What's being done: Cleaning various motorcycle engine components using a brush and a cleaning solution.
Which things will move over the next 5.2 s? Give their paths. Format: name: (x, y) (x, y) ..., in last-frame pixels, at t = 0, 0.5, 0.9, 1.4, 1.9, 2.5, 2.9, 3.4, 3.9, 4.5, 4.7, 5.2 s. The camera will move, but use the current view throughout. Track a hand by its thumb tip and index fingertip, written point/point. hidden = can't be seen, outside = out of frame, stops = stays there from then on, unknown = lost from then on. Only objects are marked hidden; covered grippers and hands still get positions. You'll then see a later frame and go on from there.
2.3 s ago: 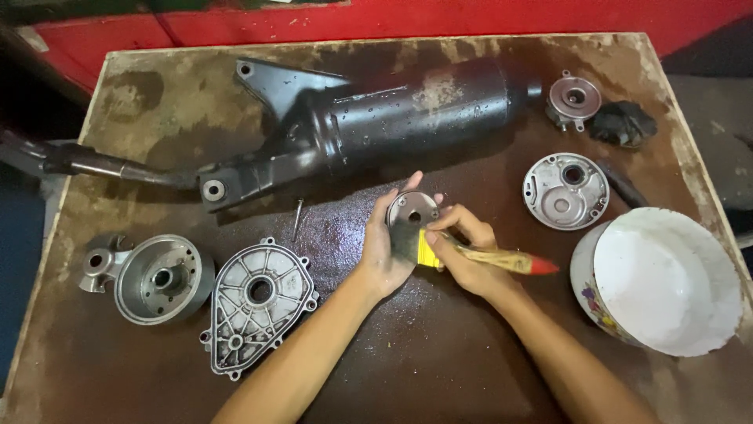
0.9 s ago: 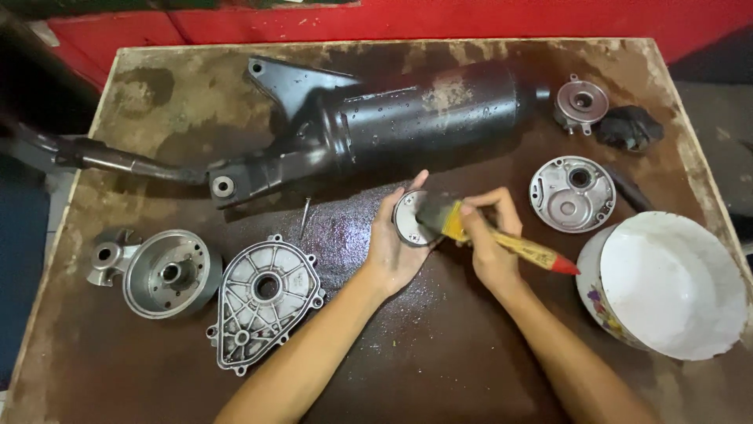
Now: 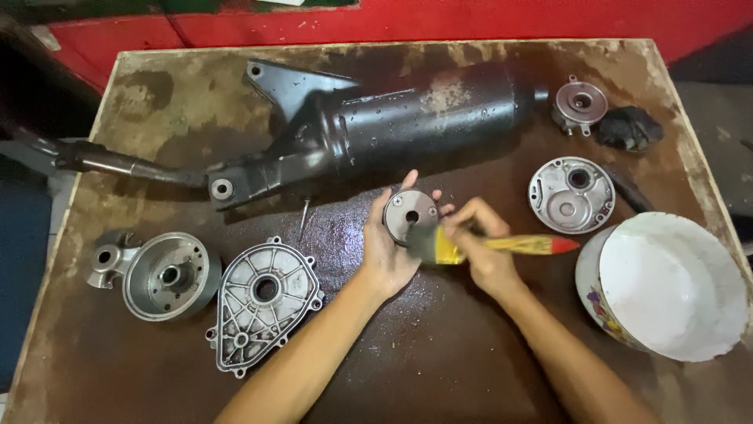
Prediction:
paintbrush with yellow band and red-tipped handle: (491, 245) (486, 250) (479, 251) (493, 272) (493, 249) (494, 246) (504, 250) (495, 251) (497, 247) (488, 261) (493, 252) (500, 247)
small round metal disc with holes: (411, 217) (413, 218) (415, 220) (407, 208) (415, 217) (416, 225) (419, 231) (414, 225) (405, 214) (402, 218) (404, 214) (408, 213)
left hand: (387, 189)/(416, 172) (391, 191)/(421, 171) (394, 191)/(425, 172) (376, 189)/(415, 190) (386, 186)/(431, 195) (399, 196)/(432, 200) (402, 199)/(441, 200) (381, 196)/(428, 196) (373, 189)/(420, 184) (373, 190)/(420, 178) (374, 191)/(421, 181) (378, 194)/(420, 174)
right hand: (452, 226)/(458, 224) (446, 226)/(451, 226) (451, 220)/(455, 219) (470, 239)/(476, 232) (468, 214)/(473, 212) (469, 212)/(473, 211) (469, 222)/(472, 225) (461, 229)/(463, 225) (468, 218)/(469, 215) (458, 230)/(461, 230) (463, 221)/(465, 221) (473, 220)/(473, 217)

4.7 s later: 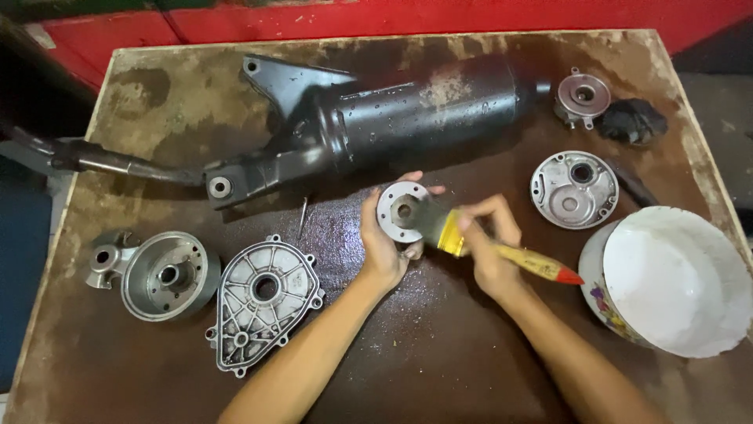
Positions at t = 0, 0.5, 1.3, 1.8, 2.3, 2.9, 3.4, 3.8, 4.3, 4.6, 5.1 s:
paintbrush with yellow band and red-tipped handle: (494, 250) (501, 245) (497, 253) (496, 255) (499, 253) (508, 245) (505, 251) (510, 240) (516, 240) (508, 246) (507, 246)
right hand: (464, 219)/(466, 219) (474, 218)/(474, 215) (471, 222)/(472, 222) (466, 227)/(468, 223) (468, 227)/(470, 227) (477, 219)/(480, 216) stops

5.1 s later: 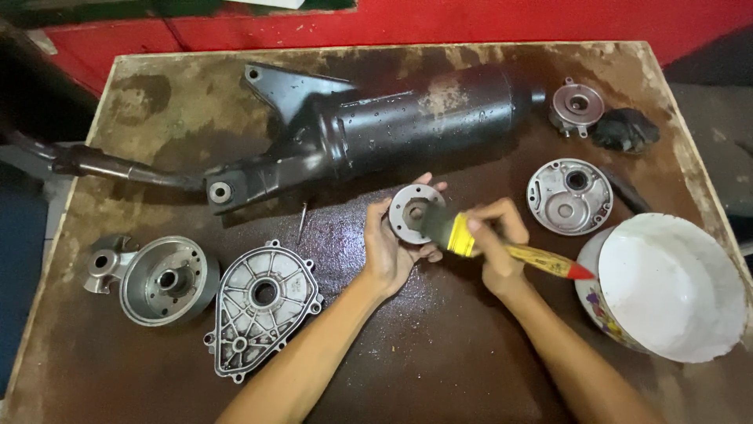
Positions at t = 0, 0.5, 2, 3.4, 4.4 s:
paintbrush with yellow band and red-tipped handle: (505, 247) (495, 255) (492, 244) (516, 244) (487, 237)
small round metal disc with holes: (416, 213) (414, 212) (421, 222) (427, 222) (423, 227)
left hand: (384, 193)/(430, 176) (382, 189)/(425, 175) (392, 191)/(442, 185) (395, 194)/(447, 191) (396, 199)/(445, 214)
right hand: (478, 218)/(479, 215) (470, 224)/(471, 222) (453, 226)/(459, 225) (472, 223)/(481, 216) (445, 222)/(449, 215)

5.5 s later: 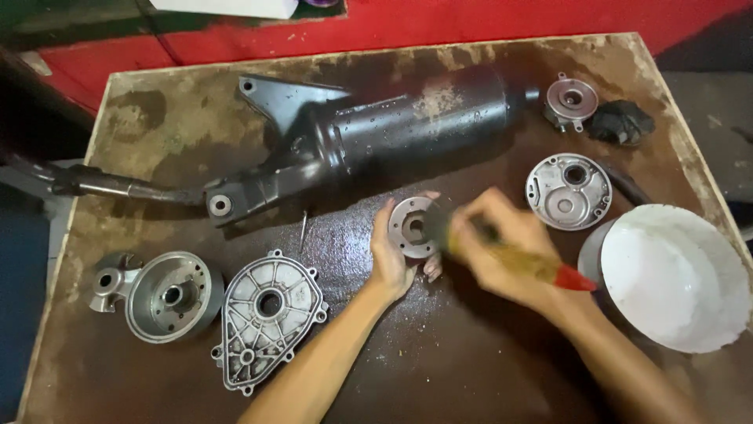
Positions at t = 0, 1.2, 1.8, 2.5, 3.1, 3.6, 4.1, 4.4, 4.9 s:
small round metal disc with holes: (416, 227) (429, 235) (432, 242) (416, 231) (411, 227) (410, 228) (418, 233) (419, 233) (424, 240)
left hand: (388, 201)/(440, 202) (397, 205)/(452, 211) (409, 212)/(449, 234) (387, 206)/(438, 207) (378, 205)/(429, 198) (378, 203)/(428, 200) (389, 208)/(440, 210) (390, 205)/(445, 209) (400, 211)/(447, 223)
right hand: (460, 226)/(464, 221) (447, 238)/(451, 230) (457, 233)/(461, 224) (455, 235)/(459, 226) (451, 250)/(454, 244) (456, 241)/(460, 234) (456, 240)/(458, 230) (454, 235)/(459, 227) (453, 234)/(459, 223)

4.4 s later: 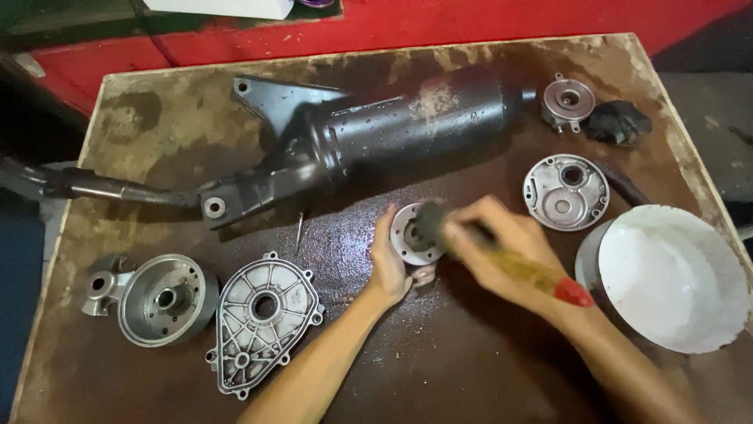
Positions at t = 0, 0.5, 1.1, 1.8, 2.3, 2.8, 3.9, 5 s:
paintbrush with yellow band and red-tipped handle: (498, 257) (493, 262) (491, 258) (491, 277) (499, 275) (509, 254) (497, 242) (409, 276)
small round metal disc with holes: (418, 233) (423, 240) (423, 240) (425, 243) (421, 223) (423, 225) (445, 237) (502, 221)
left hand: (388, 205)/(444, 209) (398, 211)/(445, 222) (393, 209)/(443, 211) (397, 209)/(448, 211) (392, 204)/(424, 205) (396, 208)/(437, 206) (441, 200)/(452, 205) (335, 332)/(306, 297)
right hand: (452, 234)/(458, 227) (451, 233)/(457, 222) (440, 256)/(443, 241) (443, 263)/(441, 249) (448, 267)/(446, 251) (454, 243)/(455, 230) (472, 222)/(478, 212) (367, 262)/(370, 254)

